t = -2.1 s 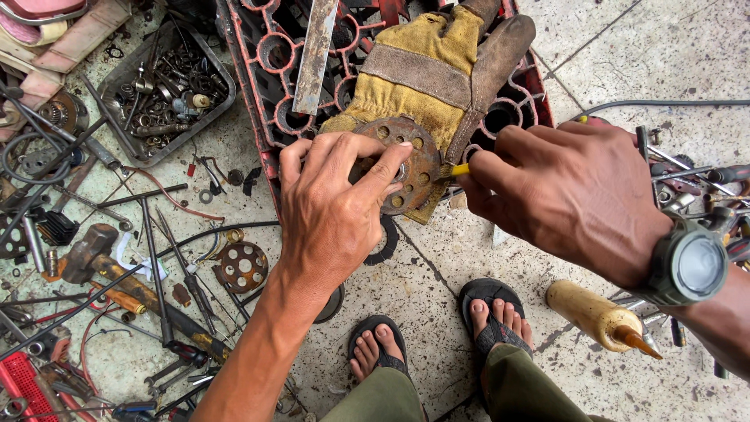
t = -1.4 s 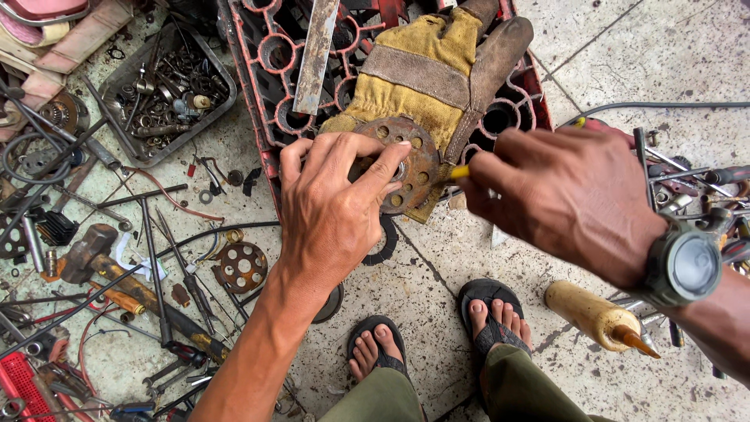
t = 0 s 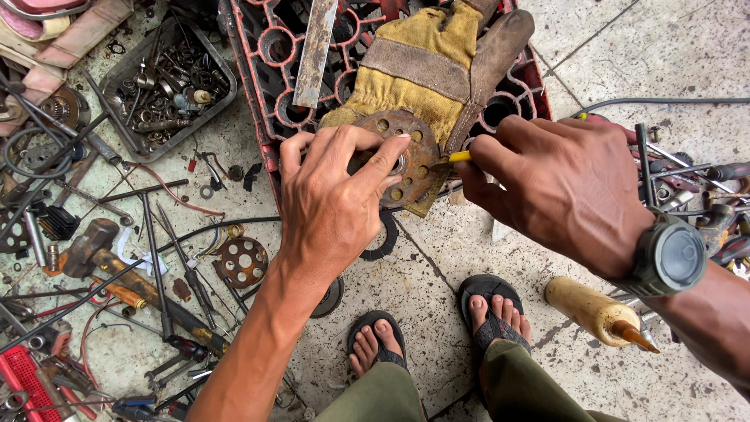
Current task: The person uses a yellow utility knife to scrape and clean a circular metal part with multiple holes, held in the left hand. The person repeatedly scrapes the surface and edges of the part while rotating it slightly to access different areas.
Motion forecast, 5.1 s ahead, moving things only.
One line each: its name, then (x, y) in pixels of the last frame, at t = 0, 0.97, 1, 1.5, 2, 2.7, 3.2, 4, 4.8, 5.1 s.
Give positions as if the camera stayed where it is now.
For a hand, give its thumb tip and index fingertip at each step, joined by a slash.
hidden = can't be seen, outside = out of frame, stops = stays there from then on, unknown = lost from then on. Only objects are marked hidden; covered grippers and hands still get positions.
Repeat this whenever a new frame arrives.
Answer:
yellow utility knife: (461, 156) (445, 153) (442, 157) (438, 150) (441, 144) (448, 135) (440, 145) (439, 152) (436, 160) (440, 153)
right hand: (458, 165)/(500, 168) (444, 166)/(482, 158) (444, 169)/(480, 161) (433, 168)/(477, 153) (433, 160)/(479, 150) (446, 141)/(486, 139) (438, 157)/(479, 149) (441, 166)/(476, 158) (430, 181)/(468, 161) (434, 168)/(477, 155)

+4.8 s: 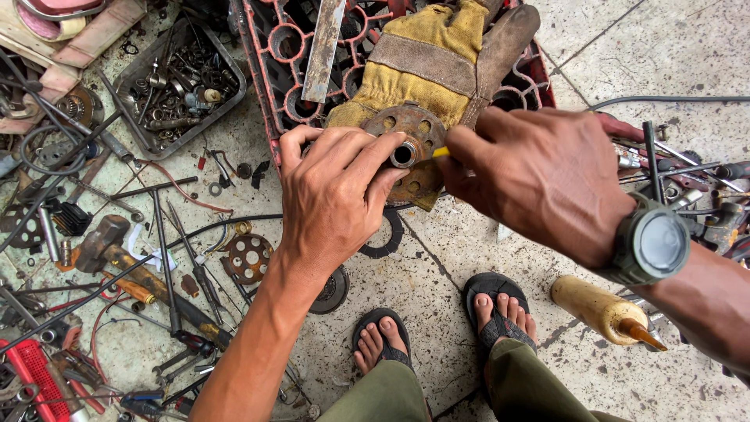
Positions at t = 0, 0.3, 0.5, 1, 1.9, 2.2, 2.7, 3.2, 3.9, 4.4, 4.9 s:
yellow utility knife: (442, 151) (446, 144) (445, 148) (448, 148) (449, 133) (449, 138) (501, 133) (521, 141) (552, 161) (494, 193) (491, 199)
left hand: (402, 164)/(403, 139) (405, 165)/(404, 142) (413, 169)/(402, 141) (411, 159)/(415, 136) (410, 160)/(410, 129) (411, 162)/(412, 128) (416, 156)/(410, 131) (420, 161)/(413, 135) (412, 152)/(411, 130) stops
right hand: (436, 172)/(474, 153) (440, 159)/(483, 147) (444, 166)/(479, 150) (441, 164)/(483, 150) (441, 146)/(479, 125) (443, 154)/(488, 137) (496, 153)/(494, 124) (523, 162)/(535, 131) (562, 158)/(573, 140) (456, 185)/(464, 152) (438, 187)/(454, 152)

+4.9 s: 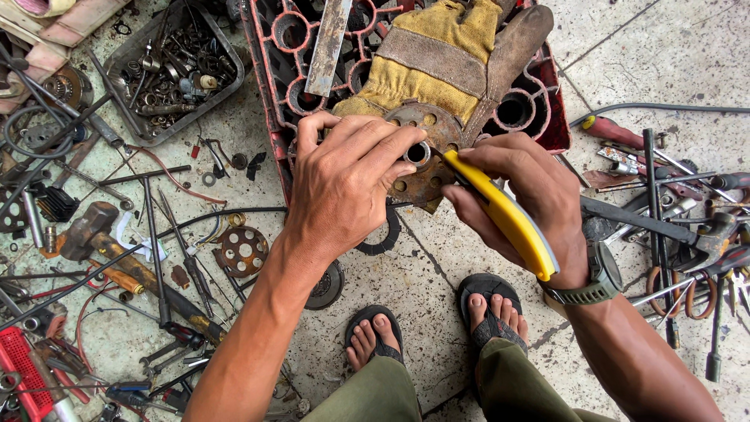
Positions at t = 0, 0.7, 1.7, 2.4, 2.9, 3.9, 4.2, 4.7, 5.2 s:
yellow utility knife: (499, 207) (503, 219) (483, 232) (480, 233) (472, 239) (490, 227) (494, 230) (501, 229) (513, 226)
left hand: (417, 159)/(422, 134) (413, 156)/(421, 135) (414, 156)/(421, 135) (416, 156)/(421, 133) (413, 153)/(419, 136) (413, 157)/(423, 136) (414, 156)/(423, 135) (441, 181)/(425, 130) (417, 162)/(438, 141)
right hand: (445, 192)/(464, 158) (451, 189)/(465, 168) (438, 200)/(458, 187) (433, 201)/(456, 186) (423, 205)/(448, 194) (442, 193)/(463, 179) (443, 196)/(464, 182) (442, 200)/(466, 188) (457, 196)/(479, 183)

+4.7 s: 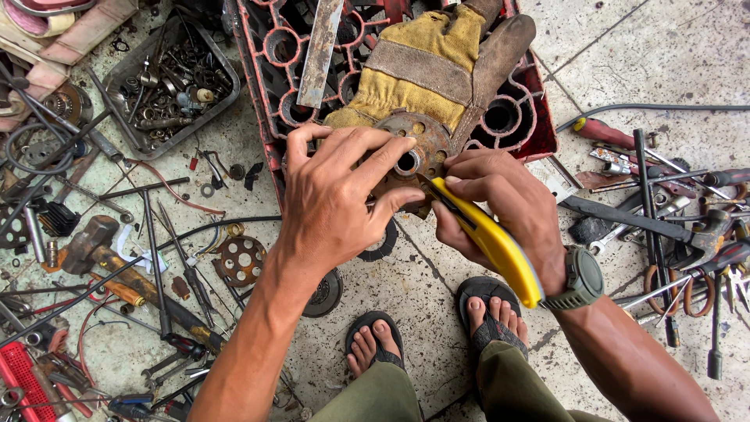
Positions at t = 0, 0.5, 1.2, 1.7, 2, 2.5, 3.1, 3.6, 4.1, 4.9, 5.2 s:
left hand: (430, 188)/(412, 139) (406, 169)/(426, 149) (401, 165)/(427, 150) (393, 156)/(419, 145) (404, 166)/(420, 147) (402, 167)/(421, 146) (403, 168)/(423, 145) (403, 173)/(421, 147) (392, 171)/(422, 149) (392, 170)/(421, 147) (386, 168)/(420, 147)
right hand: (431, 206)/(453, 194) (445, 202)/(466, 188) (440, 207)/(452, 190) (429, 212)/(443, 189) (437, 200)/(448, 178) (437, 196)/(447, 176) (437, 201)/(451, 186) (430, 210)/(442, 192) (434, 206)/(447, 187) (438, 201)/(450, 183) (442, 197)/(453, 178)

